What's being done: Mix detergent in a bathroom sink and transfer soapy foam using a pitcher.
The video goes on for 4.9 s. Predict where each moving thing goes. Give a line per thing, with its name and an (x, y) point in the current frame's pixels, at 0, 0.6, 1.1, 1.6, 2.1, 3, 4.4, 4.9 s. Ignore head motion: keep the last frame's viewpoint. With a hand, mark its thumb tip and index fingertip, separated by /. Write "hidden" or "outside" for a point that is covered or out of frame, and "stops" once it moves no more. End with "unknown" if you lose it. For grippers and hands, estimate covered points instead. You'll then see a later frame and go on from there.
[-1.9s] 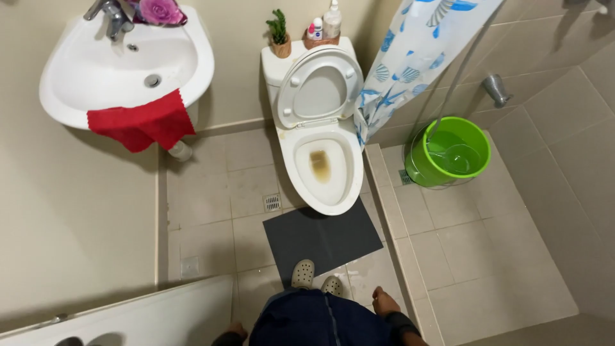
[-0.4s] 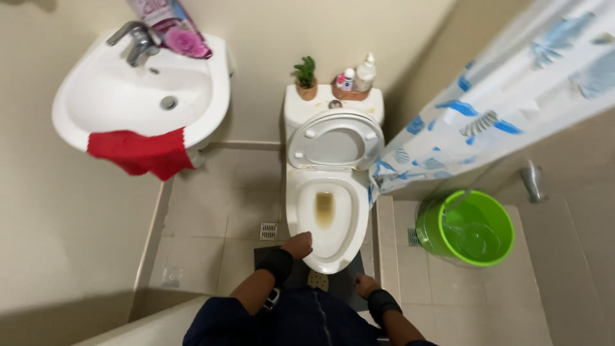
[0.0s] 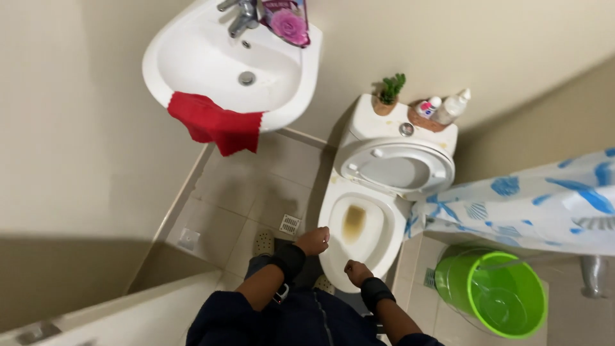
red cloth: (217, 124) (217, 124) (217, 124) (217, 124) (217, 124) (218, 125) (222, 162) (236, 179)
left hand: (325, 244)/(326, 240) (276, 186)/(286, 175) (238, 140)/(233, 112) (238, 142)/(232, 109) (186, 101)/(174, 87) (174, 102)/(171, 98) (190, 143)/(194, 150) (201, 156)/(203, 162)
right hand: (348, 269)/(347, 269) (295, 184)/(298, 165) (255, 140)/(244, 108) (247, 145)/(240, 111) (243, 117)/(251, 111) (233, 116)/(250, 108) (243, 152)/(257, 143) (262, 167)/(265, 168)

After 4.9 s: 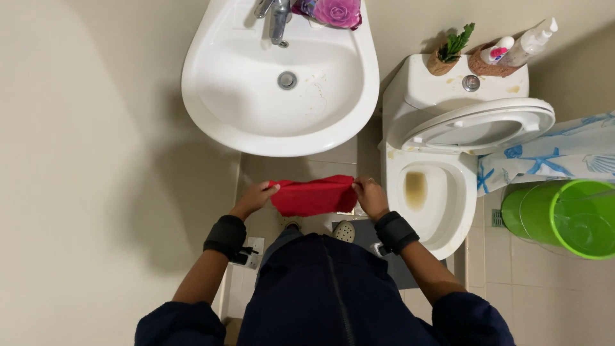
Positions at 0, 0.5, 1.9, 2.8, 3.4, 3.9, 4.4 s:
red cloth: (313, 196) (329, 194) (359, 203) (378, 193) (375, 216) (376, 202) (369, 192)
left hand: (278, 187)/(278, 190) (288, 194)/(282, 191) (316, 204)/(317, 197) (376, 213)/(382, 208) (364, 236)/(365, 206) (381, 211)/(379, 196) (359, 199)/(358, 184)
right hand: (353, 185)/(354, 183) (376, 187)/(381, 185) (391, 226)/(391, 213) (383, 199)/(376, 195) (390, 207)/(380, 205) (394, 199)/(384, 183) (391, 206)/(385, 188)

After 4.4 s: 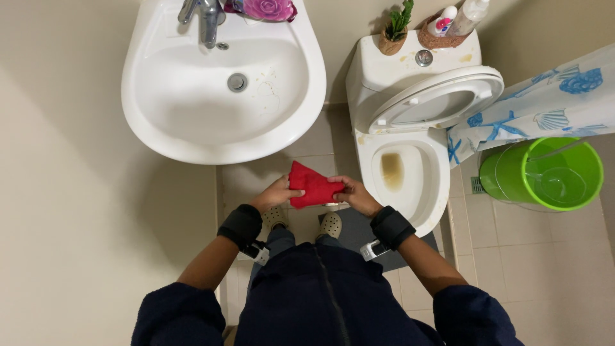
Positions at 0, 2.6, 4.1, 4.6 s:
red cloth: (311, 185) (188, 18) (194, 24) (191, 24)
left hand: (305, 194)/(305, 179) outside/(134, 2) (189, 47)/(179, 25) (195, 57)/(171, 16)

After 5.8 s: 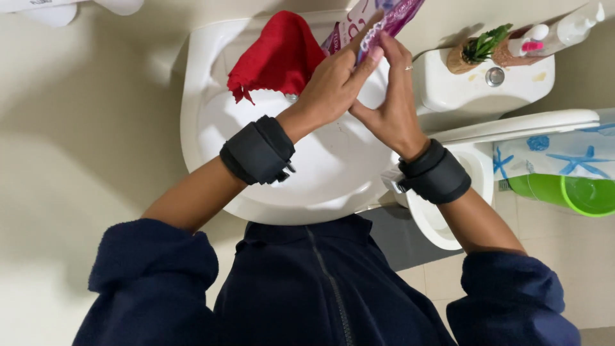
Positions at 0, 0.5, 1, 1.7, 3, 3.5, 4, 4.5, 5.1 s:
red cloth: (278, 58) (278, 58) (278, 58) (287, 55) (288, 52) (289, 51) (291, 52) (295, 52) (300, 56)
purple Calla detergent bag: (373, 25) (365, 33) (352, 22) (343, 22) (349, 19) (350, 21) (347, 34) stops
left hand: (380, 55)/(372, 8) (327, 127)/(328, 112) (304, 154)/(300, 135) (260, 59)/(240, 33) (276, 53)/(257, 35) (275, 50)/(257, 31) (280, 52)/(261, 31) (290, 57)/(269, 32) (287, 59)/(272, 41)
right hand: (351, 94)/(371, 44) (393, 21)/(394, 12) (378, 15)/outside (367, 30)/(380, 22) (370, 24)/(384, 18) (372, 42)/outside (335, 111)/(333, 109) (309, 129)/(299, 117) (340, 118)/(347, 115)

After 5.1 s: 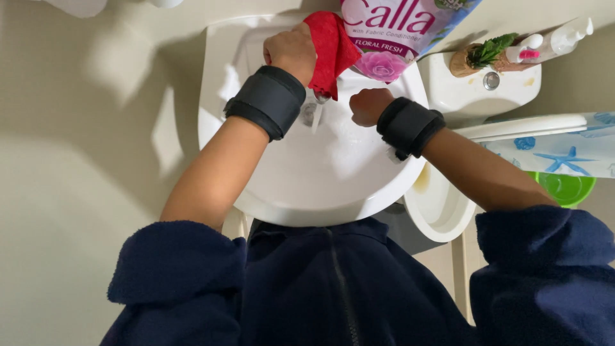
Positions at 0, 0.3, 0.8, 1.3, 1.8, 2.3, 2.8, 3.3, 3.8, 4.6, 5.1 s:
red cloth: (328, 52) (325, 51) (334, 56) (332, 55) (324, 51) (315, 54) (316, 54) (304, 63) stops
purple Calla detergent bag: (396, 27) (396, 27) (396, 27) (396, 27) (396, 27) (396, 27) (396, 40) (431, 67) (431, 102) (447, 105) (423, 80)
left hand: (310, 55)/(296, 35) (303, 53)/(291, 30) (309, 64)/(296, 41) (306, 63)/(300, 48) (300, 59)/(290, 42) (302, 60)/(281, 43) (304, 63)/(281, 43) (359, 34)/(342, 31) (421, 57)/(422, 48) (435, 72)/(450, 75) (346, 67)/(341, 23)
right hand: (358, 117)/(364, 114) (357, 125)/(356, 124) (326, 127)/(328, 127) (390, 112)/(387, 112) (390, 114)/(384, 105) (409, 80)/(426, 70) (414, 38)/(414, 38) (463, 72)/(454, 70) (472, 131)/(437, 120) (447, 107)/(401, 112) (492, 59)/(460, 49)

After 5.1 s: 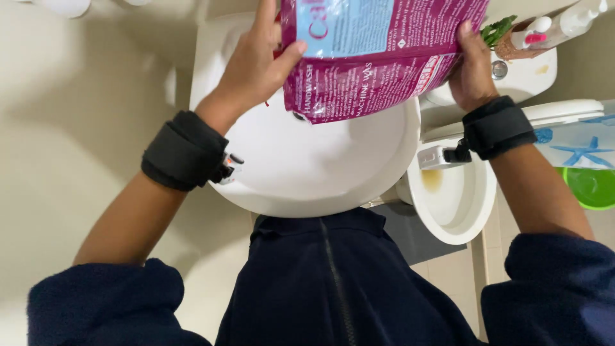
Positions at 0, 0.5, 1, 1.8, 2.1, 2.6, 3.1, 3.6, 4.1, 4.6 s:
purple Calla detergent bag: (377, 50) (365, 43) (334, 43) (351, 45) (377, 40) (397, 38) (399, 39) (409, 29) (361, 18) outside
left hand: (306, 46)/outside (290, 68)/(276, 42) (272, 86)/(257, 75) (285, 85)/(269, 72) (276, 70)/(288, 64) (286, 134)/(290, 118) (292, 133)/(294, 117) (292, 136)/(292, 123) (345, 114)/(324, 75) (308, 20)/(307, 21)
right hand: (470, 26)/(441, 21) (453, 18)/(446, 7) outside outside (469, 13)/(456, 6) (499, 25)/(476, 15) (494, 34)/(470, 23) (491, 32)/(465, 22) (450, 23)/(424, 11) (388, 24)/(357, 20)

